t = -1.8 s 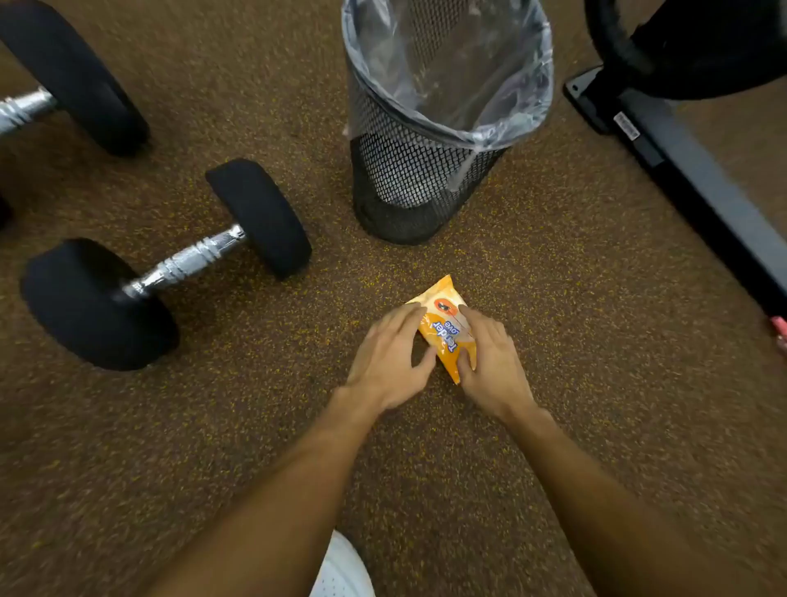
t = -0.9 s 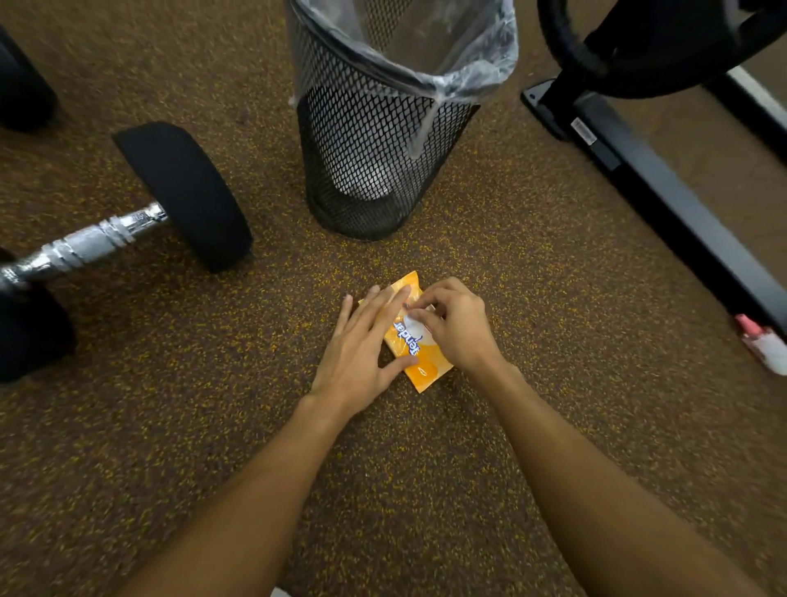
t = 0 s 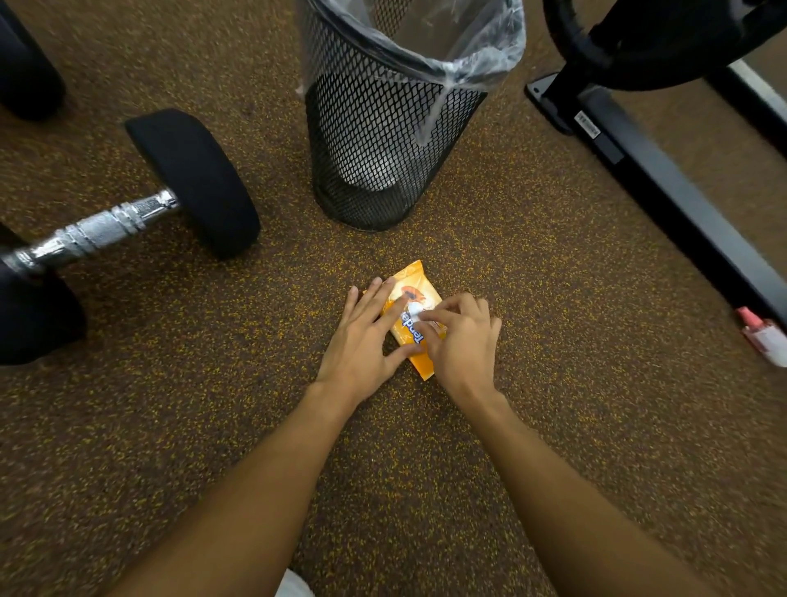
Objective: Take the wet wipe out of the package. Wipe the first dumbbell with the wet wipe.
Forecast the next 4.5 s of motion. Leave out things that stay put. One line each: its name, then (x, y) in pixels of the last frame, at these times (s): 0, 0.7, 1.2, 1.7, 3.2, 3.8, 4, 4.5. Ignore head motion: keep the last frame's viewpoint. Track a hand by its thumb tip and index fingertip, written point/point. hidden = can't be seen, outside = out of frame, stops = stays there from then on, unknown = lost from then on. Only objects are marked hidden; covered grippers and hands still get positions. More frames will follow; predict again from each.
white wet wipe: (416, 310) (421, 314) (424, 318) (441, 318) (259, 277) (193, 248) (180, 251) (180, 234)
left hand: (418, 341)/(403, 289) (420, 340)/(408, 287) (420, 339)/(409, 287) (422, 342)/(406, 290) (251, 248)/(250, 243) (194, 267)/(187, 243) (195, 253)/(175, 234) (174, 283)/(166, 250)
right hand: (419, 325)/(422, 314) (429, 322)/(429, 317) (431, 317)/(430, 317) (466, 308)/(461, 311) (315, 225)/(316, 203) (246, 216)/(240, 214) (228, 211)/(222, 206) (237, 186)/(227, 187)

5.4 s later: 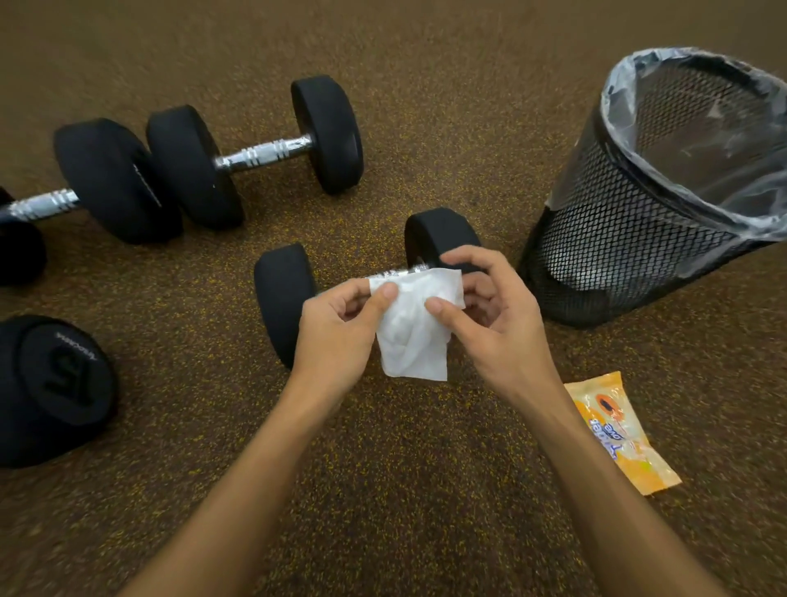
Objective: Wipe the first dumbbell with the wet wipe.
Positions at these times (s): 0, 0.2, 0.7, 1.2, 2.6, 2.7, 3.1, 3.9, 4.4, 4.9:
white wet wipe: (416, 322) (392, 318) (375, 291) (349, 298) (344, 306) (338, 306) (337, 307) (342, 301) (336, 305) (349, 300)
left hand: (387, 287)/(398, 286) (363, 280)/(372, 278) (293, 239)/(305, 228) (295, 253)/(309, 244) (289, 257)/(305, 248) stops
right hand: (434, 303)/(444, 263) (417, 300)/(406, 284) (395, 278)/(377, 266) (351, 295)/(359, 279) (344, 292)/(338, 281) (335, 290)/(331, 280) (337, 290)/(331, 281) (347, 288)/(339, 277) (341, 297)/(332, 283) (356, 290)/(348, 276)

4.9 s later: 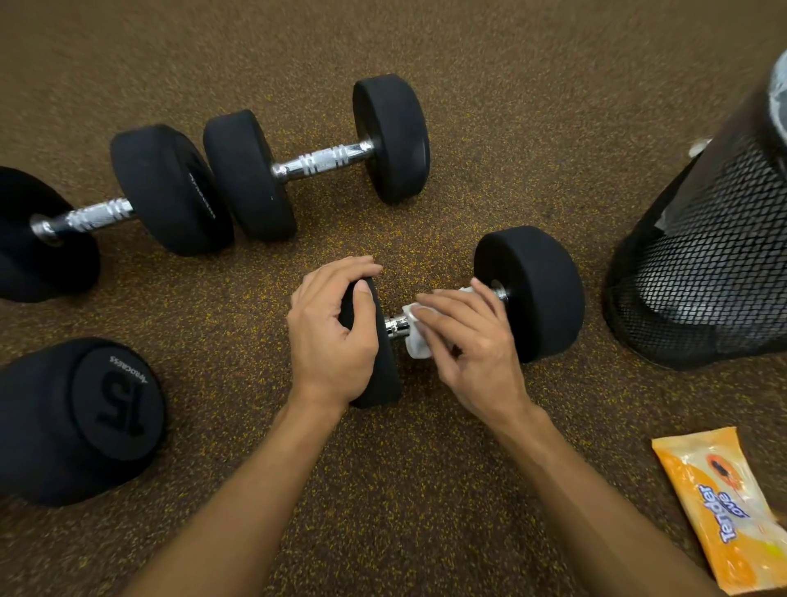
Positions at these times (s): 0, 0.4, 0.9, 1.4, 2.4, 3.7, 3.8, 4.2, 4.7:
white wet wipe: (419, 331) (415, 332) (405, 335) (403, 336) (397, 335) (416, 326) (404, 329) (395, 331) (396, 332)
right hand: (427, 321)/(419, 304) (423, 323)/(418, 309) (414, 327)/(405, 309) (411, 330)/(404, 313) (399, 310)/(395, 312) (419, 303)/(413, 303) (407, 305)/(402, 308) (398, 313)/(393, 313) (401, 324)/(388, 309)

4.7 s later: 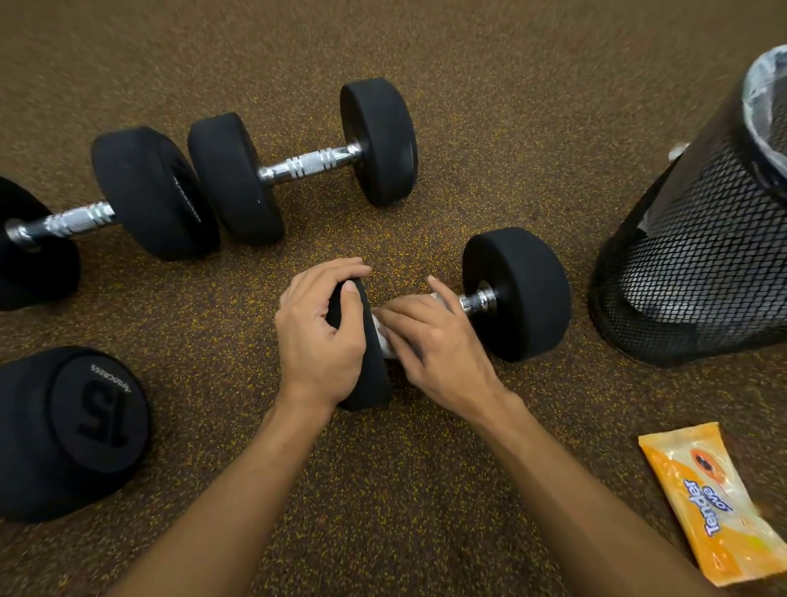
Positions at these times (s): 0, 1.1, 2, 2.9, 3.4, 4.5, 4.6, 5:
white wet wipe: (386, 335) (401, 330) (393, 332) (395, 337) (402, 335) (386, 342) stops
right hand: (391, 327)/(378, 313) (406, 332)/(405, 306) (397, 330)/(391, 306) (404, 328)/(389, 309) (407, 318)/(397, 305) (386, 319)/(379, 312) stops

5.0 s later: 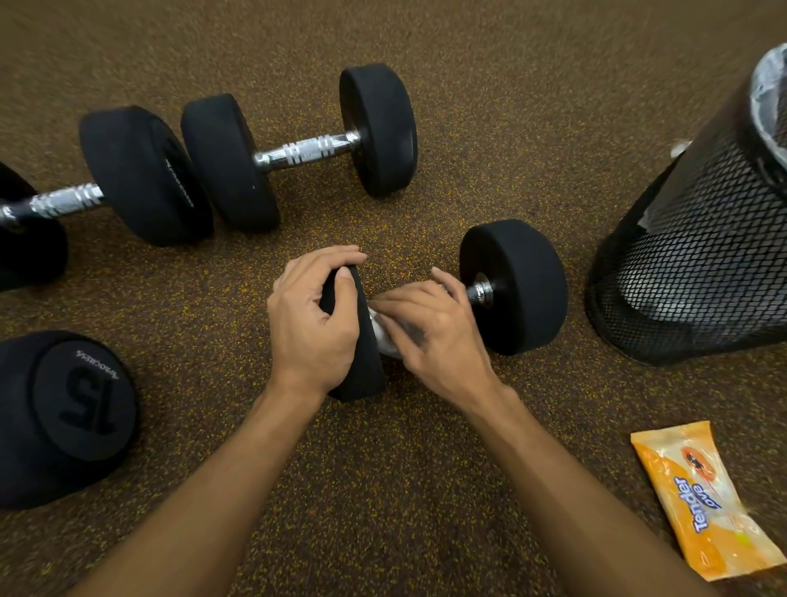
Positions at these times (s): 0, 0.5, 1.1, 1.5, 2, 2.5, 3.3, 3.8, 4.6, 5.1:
white wet wipe: (386, 334) (393, 324) (383, 326) (382, 328) (383, 328) (398, 324) (391, 327) (388, 326) (396, 325) (420, 315)
right hand: (386, 314)/(379, 305) (401, 310)/(393, 297) (391, 307)/(384, 294) (393, 313)/(384, 296) (387, 322)/(378, 295) (402, 319)/(395, 289) (397, 323)/(380, 296) (379, 303)/(375, 304) (388, 304)/(387, 299) (426, 297)/(418, 289)

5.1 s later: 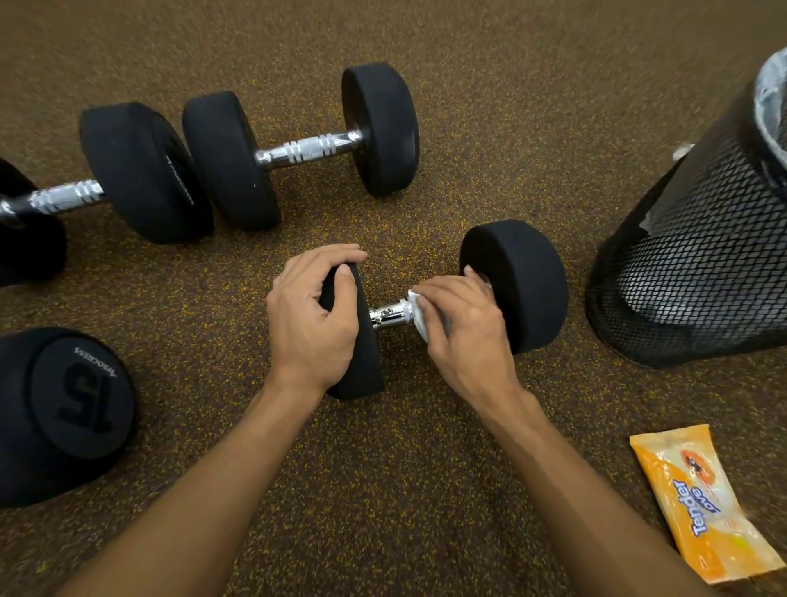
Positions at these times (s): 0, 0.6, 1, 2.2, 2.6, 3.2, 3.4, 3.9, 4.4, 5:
right hand: (427, 297)/(419, 288) (410, 300)/(402, 291) (423, 294)/(414, 288) (416, 302)/(407, 291) (418, 295)/(411, 289) (413, 301)/(404, 292) (430, 304)/(427, 289) (411, 317)/(406, 298) (423, 316)/(415, 290) (421, 321)/(416, 285)

